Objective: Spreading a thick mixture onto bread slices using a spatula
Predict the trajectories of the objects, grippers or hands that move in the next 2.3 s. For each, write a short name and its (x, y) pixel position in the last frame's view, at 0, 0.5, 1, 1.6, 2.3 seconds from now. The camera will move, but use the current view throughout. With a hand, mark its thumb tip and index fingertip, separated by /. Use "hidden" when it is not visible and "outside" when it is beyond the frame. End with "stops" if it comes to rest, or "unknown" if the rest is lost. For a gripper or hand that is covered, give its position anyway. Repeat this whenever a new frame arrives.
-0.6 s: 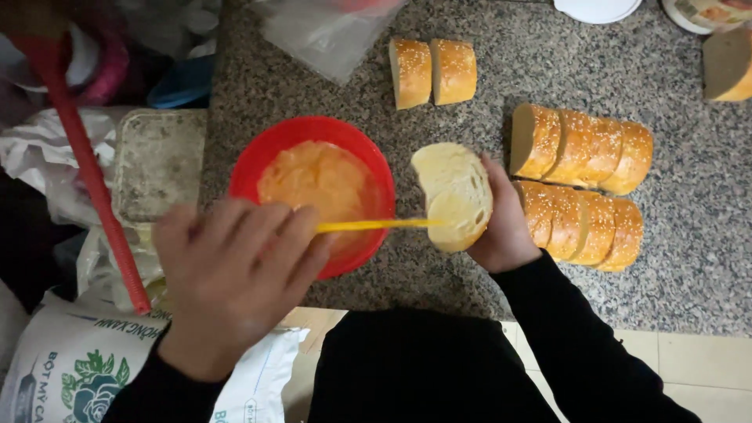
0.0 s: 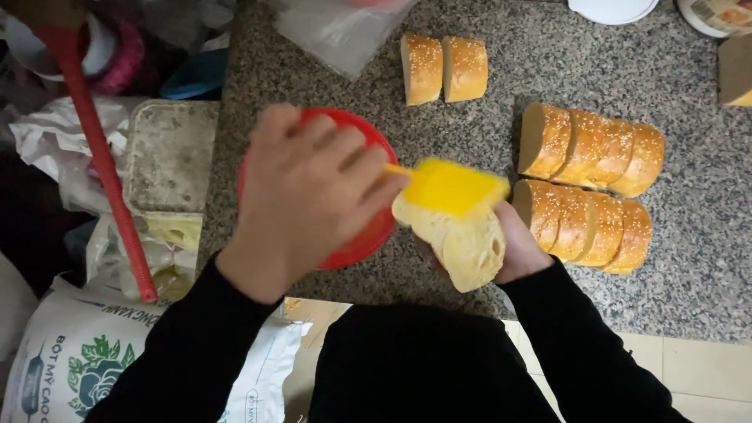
yellow spatula: (429, 181) (418, 213) (391, 224) (435, 242) (493, 218)
slice of bread: (456, 239) (464, 238) (468, 229) (491, 225) (666, 244)
left hand: (413, 172)/(369, 167) (390, 211)/(374, 204) (369, 217)/(352, 209) (414, 230)/(376, 246) (471, 226)/(445, 236)
right hand: (460, 182)/(427, 179) (469, 182)/(439, 192) (485, 177)/(447, 188) (516, 179)/(473, 183) (726, 207)/(671, 203)

